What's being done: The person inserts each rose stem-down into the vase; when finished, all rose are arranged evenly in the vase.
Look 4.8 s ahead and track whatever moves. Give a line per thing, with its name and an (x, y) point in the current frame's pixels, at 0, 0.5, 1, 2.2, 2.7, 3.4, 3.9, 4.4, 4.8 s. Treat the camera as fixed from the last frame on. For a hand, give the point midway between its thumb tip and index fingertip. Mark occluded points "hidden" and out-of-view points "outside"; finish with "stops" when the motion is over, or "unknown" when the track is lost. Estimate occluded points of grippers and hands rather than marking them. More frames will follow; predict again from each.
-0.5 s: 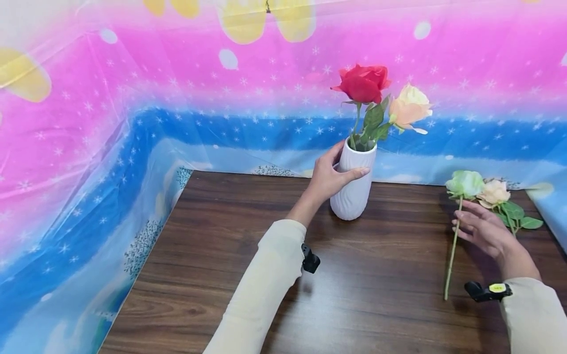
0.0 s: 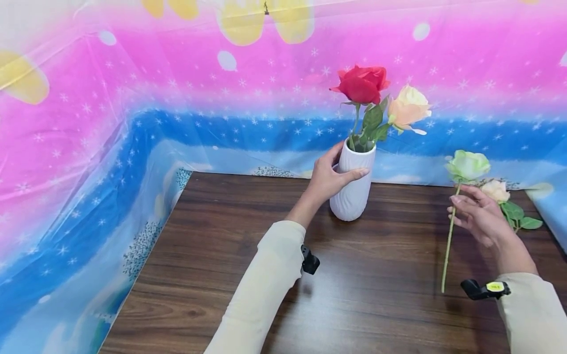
pale green rose: (455, 204) (451, 193) (444, 188) (447, 177) (454, 153) (467, 129) (482, 111) (497, 96) (496, 89)
right hand: (443, 193) (439, 181) (432, 176) (435, 171) (442, 147) (457, 122) (477, 104) (494, 89) (491, 85)

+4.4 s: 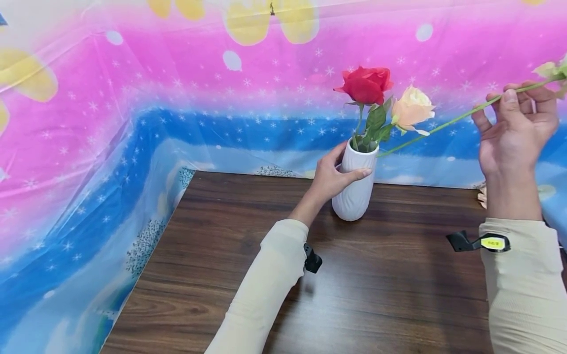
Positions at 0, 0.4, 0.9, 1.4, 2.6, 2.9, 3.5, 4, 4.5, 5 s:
pale green rose: (500, 97) (499, 91) (461, 97) (435, 104) (382, 116) (370, 125) (364, 138) stops
right hand: (497, 90) (494, 87) (451, 96) (419, 105) (363, 121) (356, 132) (364, 143) (388, 160) (429, 196) (472, 218)

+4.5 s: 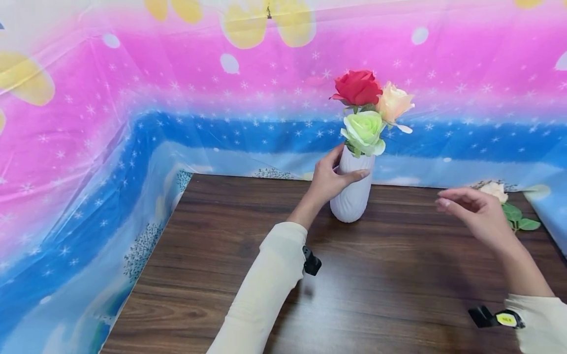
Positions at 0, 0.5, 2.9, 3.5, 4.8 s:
peach rose with leaves: (510, 216) (510, 216) (489, 221) (487, 210) (479, 191)
right hand: (427, 199) (470, 220) (468, 221) (466, 209) (460, 191)

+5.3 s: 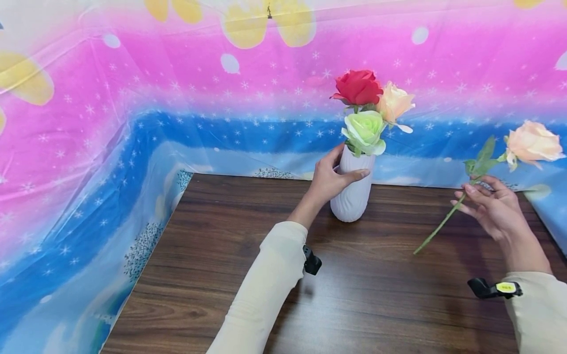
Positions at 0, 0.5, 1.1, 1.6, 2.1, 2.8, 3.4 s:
peach rose with leaves: (475, 183) (474, 177) (479, 168) (486, 139) (497, 117) (525, 69) (484, 74)
right hand: (454, 183) (452, 179) (456, 172) (461, 146) (470, 122) (489, 77) (453, 85)

